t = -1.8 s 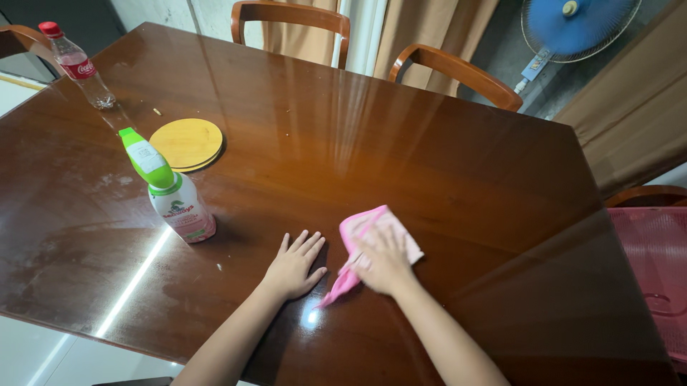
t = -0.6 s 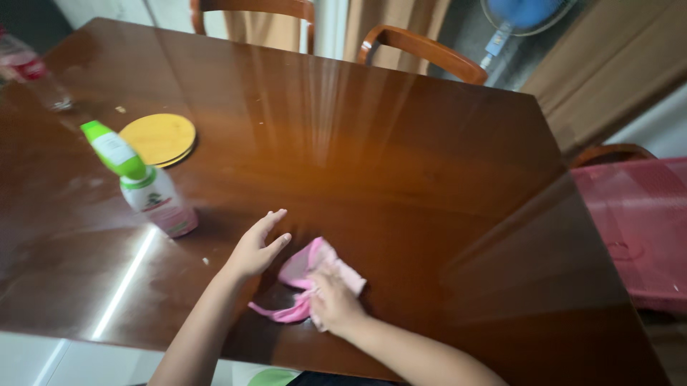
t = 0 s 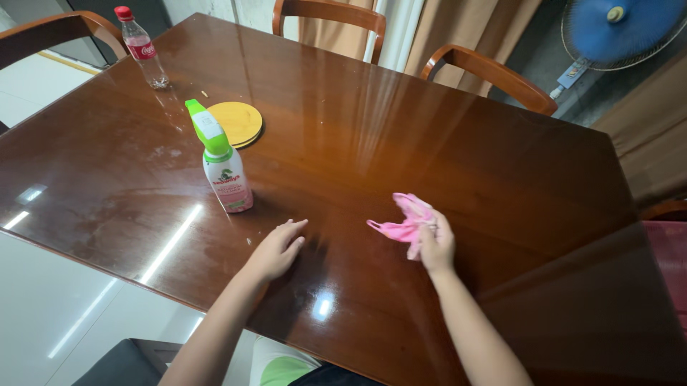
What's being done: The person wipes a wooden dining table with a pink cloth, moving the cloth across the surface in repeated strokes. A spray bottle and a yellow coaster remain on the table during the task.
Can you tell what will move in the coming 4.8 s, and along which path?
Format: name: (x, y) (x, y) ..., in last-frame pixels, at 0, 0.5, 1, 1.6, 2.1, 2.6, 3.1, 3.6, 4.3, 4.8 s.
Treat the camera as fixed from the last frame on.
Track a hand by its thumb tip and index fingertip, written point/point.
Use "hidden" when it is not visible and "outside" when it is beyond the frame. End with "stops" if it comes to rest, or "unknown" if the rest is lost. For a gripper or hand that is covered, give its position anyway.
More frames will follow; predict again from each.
pink cloth: (412, 225) (366, 230) (294, 263) (433, 207) (498, 221) (363, 184) (224, 270) (224, 204) (441, 173) (420, 177)
spray bottle with green nozzle: (223, 169) (223, 169) (223, 169) (223, 169) (223, 169) (223, 169) (176, 160) (116, 161) (119, 162) (127, 170)
left hand: (302, 240)/(305, 222) (281, 231)/(279, 214) (279, 235)/(278, 215) (297, 258)/(294, 227) (299, 257)/(294, 229) (250, 204)/(190, 183) (205, 176)/(164, 145) (153, 174)/(97, 153) (157, 175)/(101, 153) (162, 178)/(79, 169)
right hand: (423, 225)/(423, 209) (348, 246)/(359, 220) (285, 287)/(282, 260) (416, 212)/(423, 198) (473, 217)/(493, 209) (346, 194)/(355, 177) (228, 302)/(218, 275) (220, 223)/(218, 200) (427, 177)/(436, 164) (401, 179)/(415, 174)

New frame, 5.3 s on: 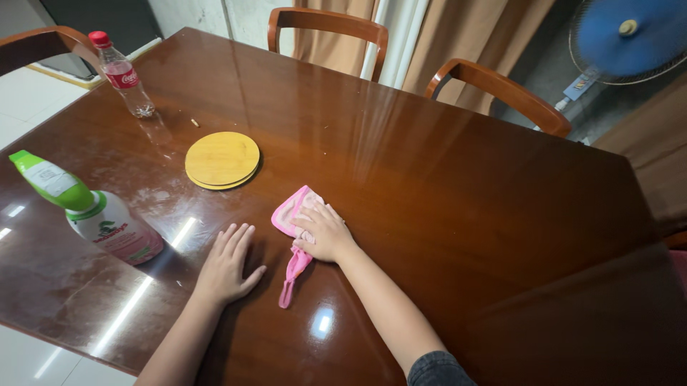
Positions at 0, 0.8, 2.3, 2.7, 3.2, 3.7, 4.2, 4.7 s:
pink cloth: (302, 222) (500, 236) (429, 298) (430, 283) (426, 233) (251, 219) (197, 305) (288, 302)
left hand: (262, 266)/(250, 228) (325, 277)/(320, 252) (409, 288)/(402, 253) (452, 340)/(451, 288) (448, 270)/(443, 232) (281, 231)/(267, 208) (237, 320)/(220, 285) (318, 337)/(312, 293)
right hand: (296, 246)/(291, 221) (490, 243)/(491, 226) (483, 313)/(492, 279) (484, 299)/(491, 279) (499, 301)/(499, 281) (490, 296)/(491, 278) (486, 291)/(485, 273) (479, 294)/(480, 275)

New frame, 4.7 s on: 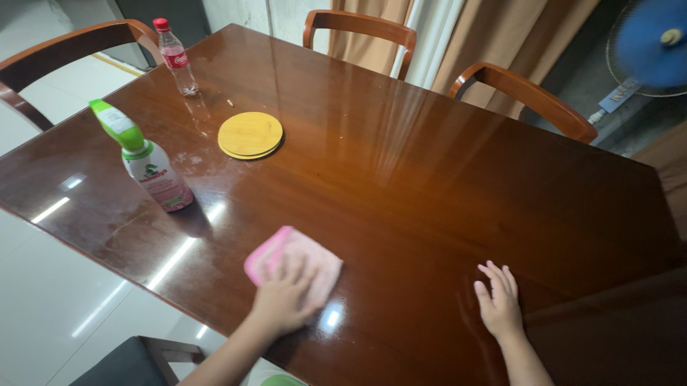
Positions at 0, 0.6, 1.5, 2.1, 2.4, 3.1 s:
pink cloth: (293, 269) (407, 302) (384, 259) (419, 187) (485, 199) (499, 191)
left hand: (318, 304)/(316, 264) (404, 314)/(400, 270) (350, 235)/(346, 216) (368, 211)/(362, 189) (368, 209)/(362, 190) (373, 209)/(362, 183)
right hand: (477, 283)/(481, 266) (408, 308)/(410, 278) (372, 281)/(368, 244) (400, 194)/(412, 174) (464, 195)/(481, 181) (477, 185)/(486, 181)

